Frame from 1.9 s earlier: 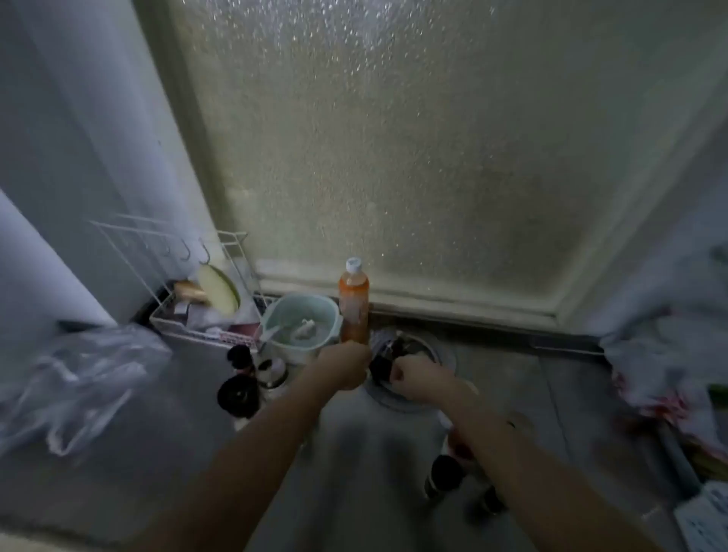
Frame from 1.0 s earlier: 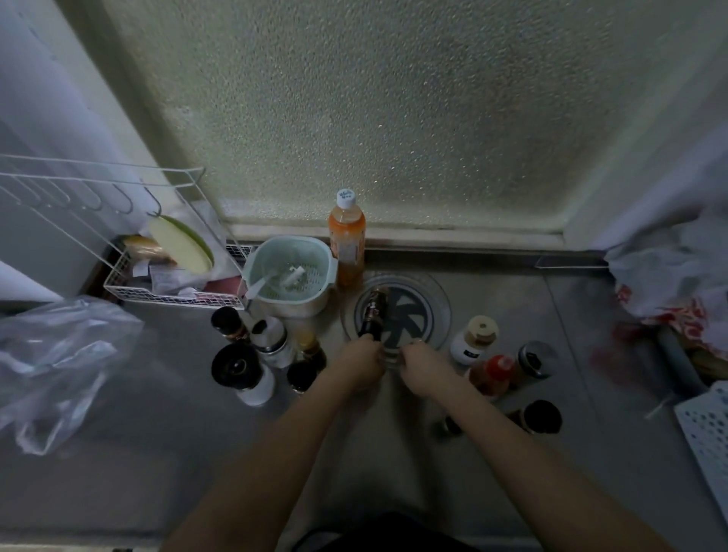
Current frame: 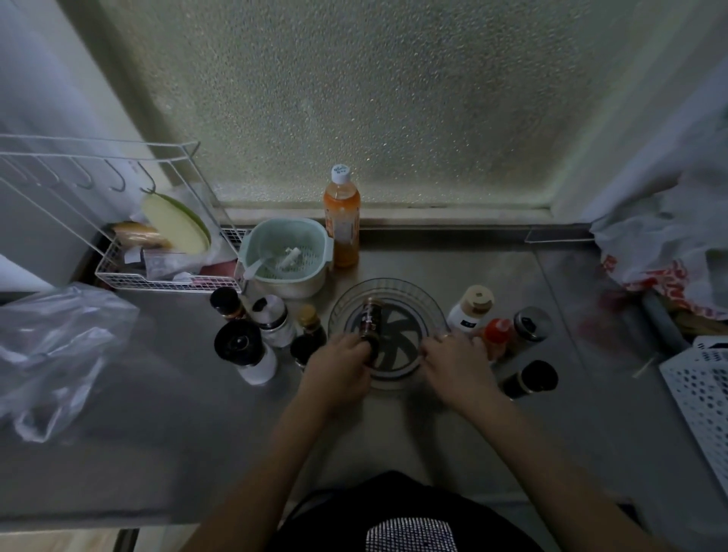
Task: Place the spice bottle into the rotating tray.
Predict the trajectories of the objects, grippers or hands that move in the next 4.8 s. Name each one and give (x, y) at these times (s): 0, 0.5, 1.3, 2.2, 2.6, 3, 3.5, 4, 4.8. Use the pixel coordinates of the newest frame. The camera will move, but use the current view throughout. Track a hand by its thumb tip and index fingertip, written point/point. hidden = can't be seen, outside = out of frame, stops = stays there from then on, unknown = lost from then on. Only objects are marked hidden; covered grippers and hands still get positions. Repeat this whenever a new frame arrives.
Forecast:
small dark bottle with printed label: (370, 328) (370, 328) (370, 328) (370, 328) (373, 321) (370, 337) (372, 355) (379, 369) (379, 369)
black-capped spice bottle with pale contents: (305, 352) (302, 348) (345, 329) (350, 321) (347, 319) (340, 317) (343, 317) (357, 303) (357, 303)
black-capped spice bottle: (460, 378) (455, 374) (406, 325) stops
black-capped spice bottle: (530, 380) (530, 380) (530, 380) (530, 380) (530, 380) (530, 380) (530, 380) (486, 372) (415, 360)
red-capped sauce squeeze bottle: (494, 338) (494, 338) (469, 333) (414, 288) (421, 293) stops
white grinder with large black top: (246, 352) (246, 352) (246, 352) (246, 352) (246, 352) (246, 352) (246, 352) (246, 352) (269, 352)
left hand: (363, 364)/(365, 359) (319, 360)/(324, 345) (360, 334)/(348, 309) (368, 336)/(360, 310) (357, 335)/(351, 307) (353, 334)/(348, 310) (348, 331)/(345, 293) (295, 352)/(298, 322) (292, 351)/(257, 333)
right hand: (423, 353)/(420, 345) (450, 367)/(447, 350) (440, 312)/(436, 293) (409, 272)/(403, 247) (396, 363)/(387, 347) (373, 348)/(371, 344) (373, 358)/(378, 326) (514, 373)/(539, 350) (404, 354)/(412, 336)

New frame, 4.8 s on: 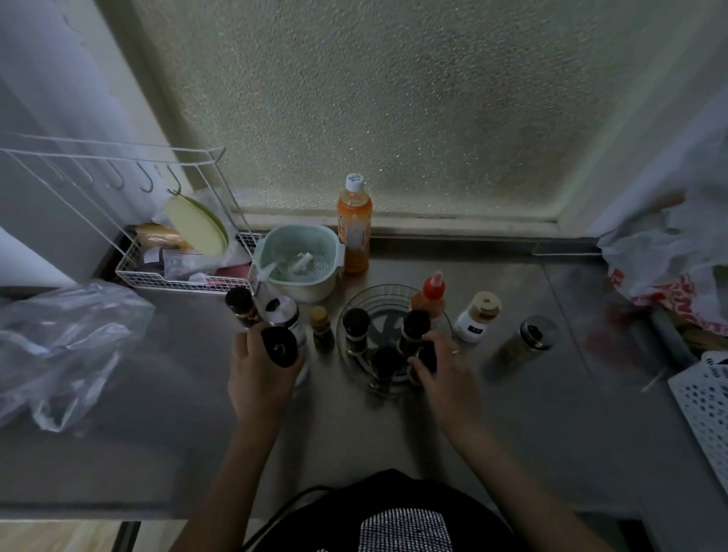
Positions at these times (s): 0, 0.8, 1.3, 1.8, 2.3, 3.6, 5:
white grinder with large black top: (281, 351) (385, 328) stops
white shaker jar with clear lid: (283, 315) (283, 315) (283, 315) (287, 317) (288, 323) (364, 305) (366, 298)
glass shaker jar of dark spice: (529, 339) (529, 339) (525, 337) (488, 353) (452, 338) (442, 340) (441, 342)
left hand: (303, 350)/(270, 332) (399, 343)/(390, 298) (337, 324)/(323, 306) (304, 320)/(261, 289) (308, 321)/(275, 307) (376, 316)/(361, 283) (276, 329)/(250, 306)
right hand: (412, 357)/(421, 340) (411, 374)/(425, 336) (516, 339)/(529, 307) (482, 355)/(492, 332) (443, 352)/(446, 317) (450, 354)/(442, 315) (480, 312)/(484, 293)

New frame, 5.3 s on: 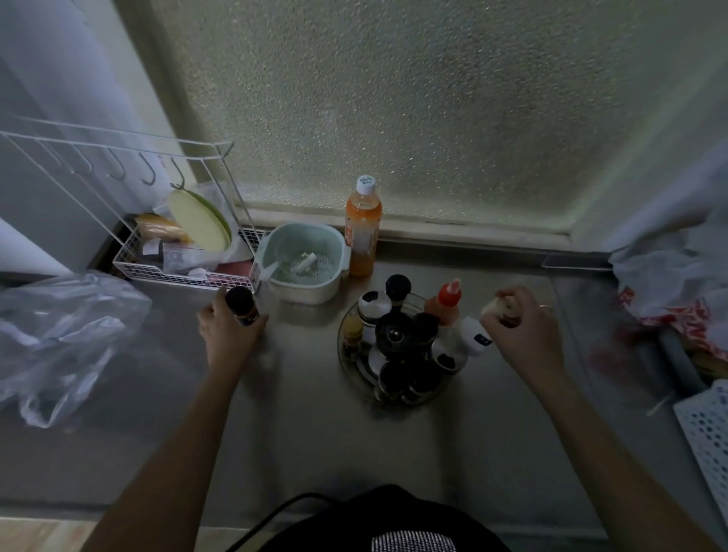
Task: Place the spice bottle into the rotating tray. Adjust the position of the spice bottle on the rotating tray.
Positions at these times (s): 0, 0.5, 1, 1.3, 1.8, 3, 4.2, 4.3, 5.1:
white grinder with large black top: (390, 340) (390, 340) (390, 340) (390, 340) (390, 340) (390, 340) (413, 320) (419, 314) (479, 293)
small yellow-capped bottle: (353, 335) (353, 335) hidden hidden hidden (348, 315) (346, 327) (351, 326) (355, 330)
black-capped bottle of orange spice: (242, 307) (304, 317) (363, 356) (359, 351) (357, 344) (365, 356) (392, 344) stops
white bottle with beige cap: (487, 324) (451, 318) (442, 319) (443, 322) (445, 322) (442, 329) hidden hidden (444, 332)
left hand: (264, 320)/(225, 292) (320, 326)/(304, 303) (366, 375)/(370, 338) (366, 367)/(366, 333) (367, 349)/(367, 319) (363, 328)/(370, 337) (367, 335)/(367, 332) (357, 334)/(353, 338) (380, 355)/(356, 319)
right hand: (486, 319)/(495, 296) (444, 317)/(443, 300) (441, 316)/(435, 298) (443, 321)/(437, 301) (446, 321)/(438, 300) (435, 324)/(430, 301) (399, 326)/(424, 270) (408, 318)/(437, 262) (477, 292)/(522, 243)

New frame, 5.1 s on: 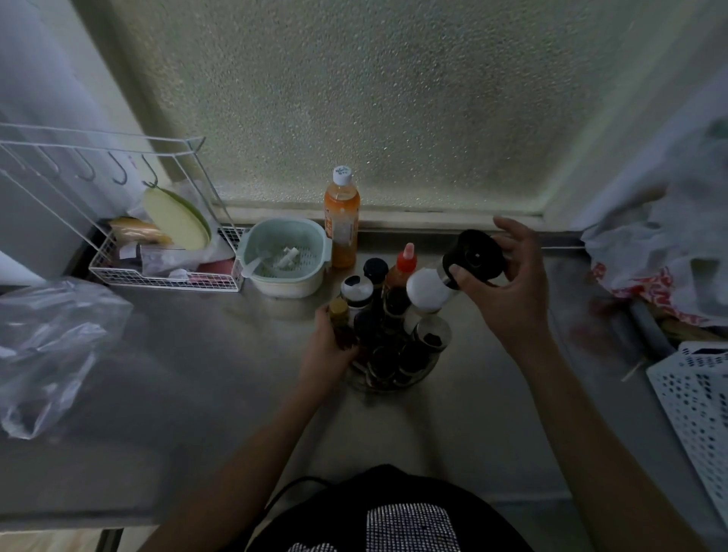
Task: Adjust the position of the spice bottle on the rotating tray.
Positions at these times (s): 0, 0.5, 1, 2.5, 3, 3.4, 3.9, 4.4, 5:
white grinder with large black top: (455, 270) (460, 271) (497, 291) (408, 277) (296, 285) (296, 309) (295, 321) (303, 323) (309, 327)
glass shaker jar of dark spice: (428, 337) (428, 337) (428, 337) (428, 337) (426, 335) (424, 324) (324, 295) (325, 310) (345, 285)
small yellow-capped bottle: (340, 319) (347, 314) (355, 311) hidden (336, 339) stops
left hand: (366, 342)/(341, 308) (359, 337)/(341, 309) (382, 335)/(354, 302) (384, 318)/(370, 269) (325, 287)/(308, 273) (325, 313)/(313, 309) (325, 323)/(312, 318) (332, 324)/(319, 310) (333, 331)/(320, 324)
right hand: (454, 271)/(493, 220) (458, 271)/(498, 222) (487, 287)/(530, 247) (387, 278)/(428, 215) (413, 351)/(430, 317) (417, 327)/(441, 304) (328, 296)/(339, 269) (327, 311)/(327, 303) (416, 306)/(419, 313)

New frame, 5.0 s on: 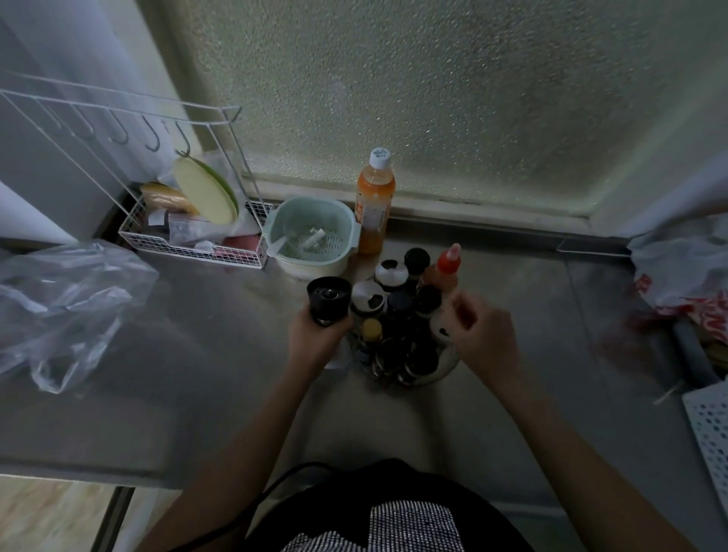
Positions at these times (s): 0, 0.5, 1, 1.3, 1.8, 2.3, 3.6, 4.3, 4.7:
small dark bottle with printed label: (387, 360) (387, 360) (387, 360) (364, 332) (369, 336) (366, 336) hidden (386, 330) (386, 330)
black-capped spice bottle: (419, 363) (419, 363) (419, 363) (411, 361) (400, 358) (392, 355) (414, 342) stops
white grinder with large black top: (331, 315) (334, 319) (332, 321) (322, 321) (321, 322) (324, 327) (313, 334) (333, 341) (332, 343)
small yellow-capped bottle: (370, 338) (370, 338) (370, 338) (370, 338) (370, 338) (370, 338) (364, 318) (394, 361) (394, 361)
white bottle with beige cap: (447, 320) (454, 352) (454, 352) (454, 352) (454, 352) (454, 352) (454, 352) (444, 357) (451, 354)
left hand: (356, 322)/(342, 313) (362, 324)/(349, 311) (357, 330)/(348, 316) (347, 328)/(339, 317) (346, 331)/(336, 318) (352, 335)/(337, 318) (341, 339)/(329, 327) (361, 351)/(344, 334) (361, 357)/(346, 336)
right hand: (445, 306)/(448, 314) (417, 392)/(412, 388) (424, 346)/(420, 321) (350, 334)/(359, 291) (378, 331)/(353, 299) (375, 332)/(361, 293) (362, 299)/(361, 286) (435, 360)/(450, 327) (438, 348)/(451, 321)

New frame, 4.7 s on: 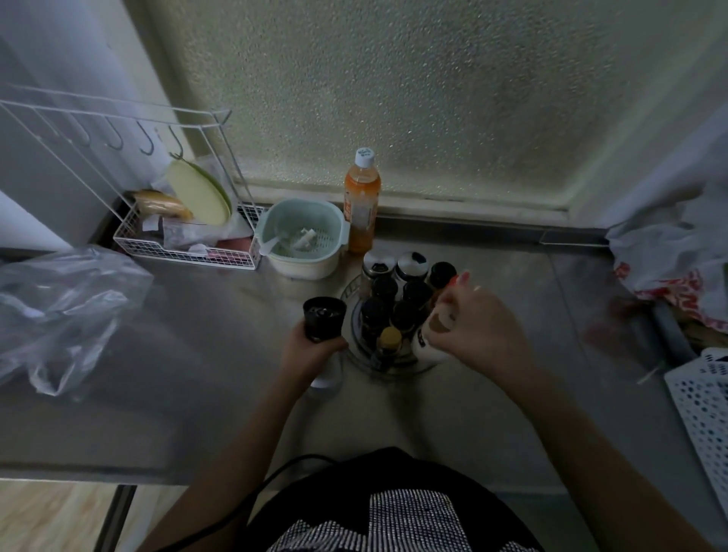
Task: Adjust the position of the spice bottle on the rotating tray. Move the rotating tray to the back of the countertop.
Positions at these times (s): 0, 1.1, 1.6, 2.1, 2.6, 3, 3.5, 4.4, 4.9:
black-capped spice bottle with pale contents: (441, 279) (441, 279) (441, 279) (459, 292) (493, 327) (411, 347) (406, 347) (399, 347) (399, 347)
white grinder with large black top: (325, 335) (319, 333) (331, 327) (335, 336) (342, 334) (343, 334) (364, 323) (479, 279) (455, 292)
white bottle with beige cap: (437, 331) (353, 290) (368, 277) stops
left hand: (354, 346)/(339, 327) (343, 342)/(328, 325) (356, 337)/(343, 315) (355, 349)/(348, 325) (364, 345)/(356, 323) (366, 348)/(354, 324) (383, 333)/(363, 309) (353, 292)/(336, 280) (350, 309)/(352, 294)
right hand: (426, 331)/(438, 305) (352, 287)/(348, 269) (489, 281)/(464, 255) (450, 305)/(447, 285) (485, 320)/(492, 294) (412, 362)/(405, 329) (351, 350)/(366, 290) (463, 285)/(490, 251) (443, 308)/(452, 271)

